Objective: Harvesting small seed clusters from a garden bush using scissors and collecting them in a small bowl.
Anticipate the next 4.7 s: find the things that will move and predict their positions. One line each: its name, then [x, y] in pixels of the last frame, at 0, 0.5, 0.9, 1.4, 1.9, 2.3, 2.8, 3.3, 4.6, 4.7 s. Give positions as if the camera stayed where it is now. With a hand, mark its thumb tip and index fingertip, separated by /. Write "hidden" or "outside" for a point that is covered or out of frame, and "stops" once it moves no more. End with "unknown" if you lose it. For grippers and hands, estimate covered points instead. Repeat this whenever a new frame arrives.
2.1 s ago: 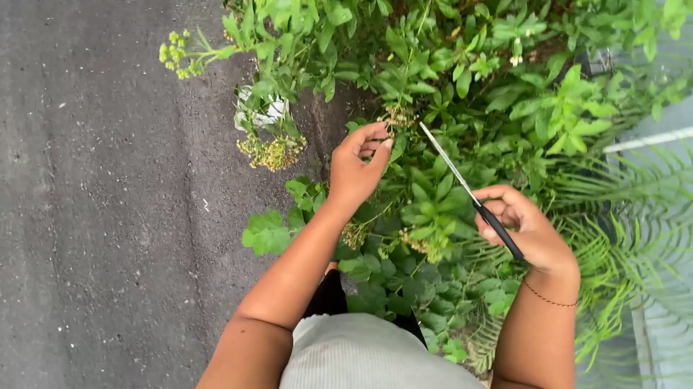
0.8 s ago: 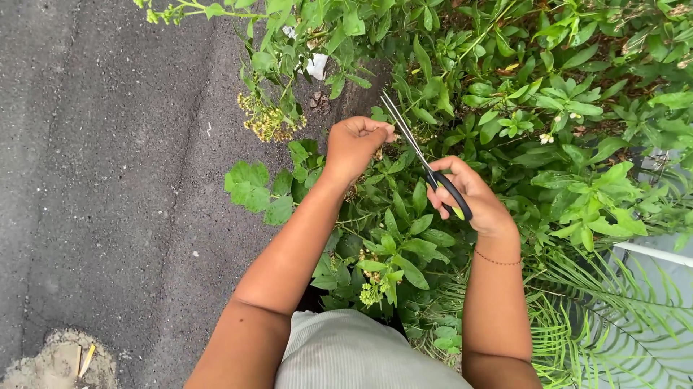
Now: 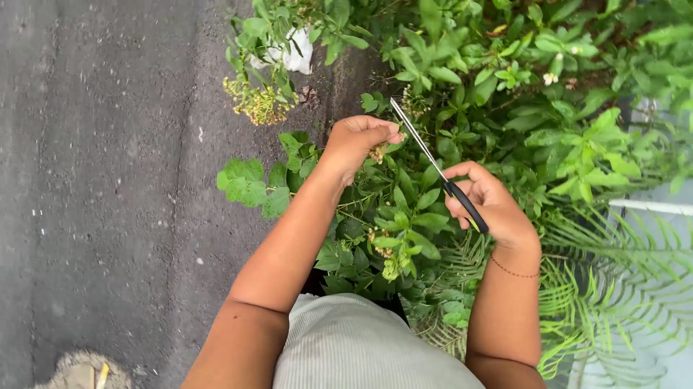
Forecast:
black and green scissors: [443, 177] [452, 334] outside outside outside outside outside outside outside outside
small tan seed cluster: [378, 152] [424, 292] outside outside outside outside outside outside hidden hidden
left hand: [389, 129]/[395, 127] [455, 284]/[457, 273] outside outside outside outside outside outside/[453, 387] outside outside
right hand: [445, 201]/[441, 176] [434, 372]/[453, 331] outside outside outside outside outside outside outside outside

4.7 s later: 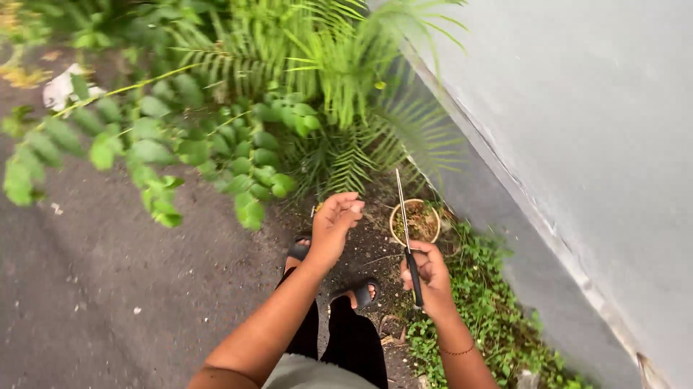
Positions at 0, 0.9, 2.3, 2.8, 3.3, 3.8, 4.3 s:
black and green scissors: [407, 244] [135, 204] [56, 124] [65, 117] [73, 108] [65, 91] [63, 83]
left hand: [356, 207]/[356, 197] [58, 175]/[69, 163] outside [47, 77]/[34, 59] [28, 65]/[32, 67] [10, 58]/[20, 59] [19, 65]/[29, 68]
right hand: [402, 270]/[408, 246] [131, 234]/[147, 205] [49, 142]/[67, 126] [60, 136]/[68, 119] [72, 125]/[74, 109] [59, 102]/[77, 97] [64, 92]/[77, 92]

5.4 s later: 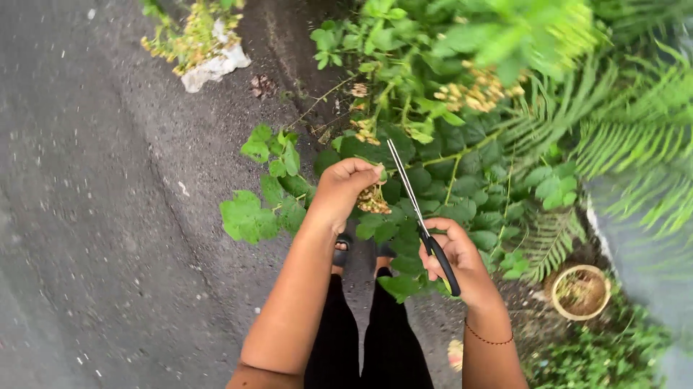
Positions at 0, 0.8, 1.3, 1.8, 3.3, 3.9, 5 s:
black and green scissors: [422, 225] outside outside outside [589, 330] [666, 381] outside
golden-brown seed cluster: [372, 200] [602, 372] outside outside [594, 296] hidden hidden
left hand: [379, 171]/[378, 171] [620, 352]/[614, 351] outside outside [596, 291]/[590, 286] [664, 334]/[661, 327] outside
right hand: [427, 259]/[424, 226] outside outside outside [586, 338]/[586, 329] outside/[657, 377] outside

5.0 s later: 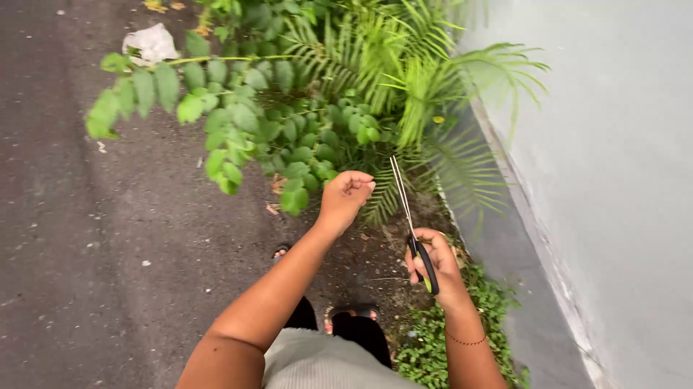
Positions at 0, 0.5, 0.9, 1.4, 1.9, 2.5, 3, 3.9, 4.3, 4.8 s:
black and green scissors: [413, 232] [266, 142] [251, 83] [179, 20] outside outside outside outside outside outside
left hand: [371, 186]/[369, 180] [231, 105]/[232, 101] [201, 45]/[202, 44] [122, 10]/[122, 10] outside outside outside outside outside outside
right hand: [415, 256]/[412, 235] [268, 166]/[273, 151] [254, 100]/[258, 89] [184, 30]/[188, 27] outside outside outside outside outside outside

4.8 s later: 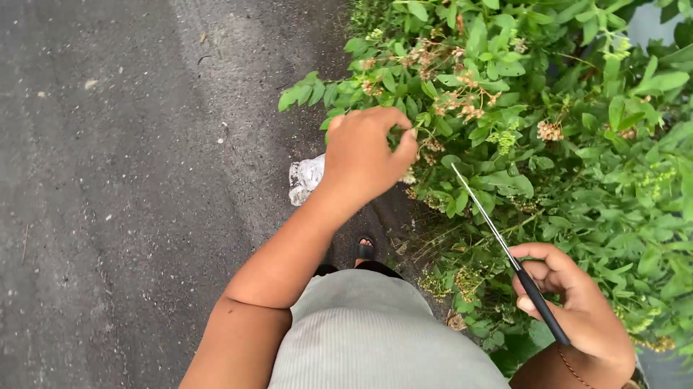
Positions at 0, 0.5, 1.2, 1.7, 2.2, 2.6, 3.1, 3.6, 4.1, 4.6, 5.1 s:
black and green scissors: [511, 259] [435, 186] [400, 164] [383, 163] [385, 177] [405, 240] [400, 255] outside outside outside outside
pale seed cluster with leafy stem: [408, 176] [366, 170] [347, 135] [331, 151] [336, 159] [368, 194] [366, 205] outside outside outside outside
left hand: [408, 133]/[408, 138] [369, 130]/[370, 133] [357, 131]/[352, 126] [337, 119]/[339, 119] [338, 130]/[342, 132] [375, 171]/[378, 174] [370, 185]/[376, 182] outside outside outside outside
right hand: [515, 297]/[504, 253] [454, 218]/[434, 188] [409, 189]/[398, 168] [390, 185]/[384, 165] [385, 201]/[387, 180] [396, 264]/[404, 240] [398, 280]/[401, 258] outside outside outside outside

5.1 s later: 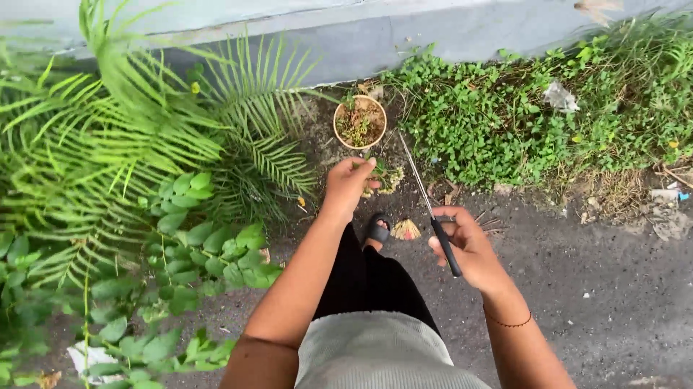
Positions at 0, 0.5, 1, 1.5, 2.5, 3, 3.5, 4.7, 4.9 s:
black and green scissors: [431, 214] [409, 133] [397, 131] [389, 132] [390, 135] [386, 163] [369, 244] outside outside
pale seed cluster with leafy stem: [387, 178] [378, 124] [368, 126] [362, 123] [353, 125] [353, 125] hidden hidden hidden
left hand: [373, 162]/[373, 167] [369, 107]/[368, 114] [362, 116]/[362, 118] [356, 116]/[354, 119] [346, 122]/[346, 121] [343, 146]/[342, 144] [306, 265]/[305, 257] outside outside
right hand: [430, 240]/[430, 215] [408, 146]/[408, 138] [399, 141]/[398, 132] [392, 141]/[390, 132] [390, 143]/[390, 136] [394, 176]/[385, 163] [393, 261]/[368, 243] outside outside

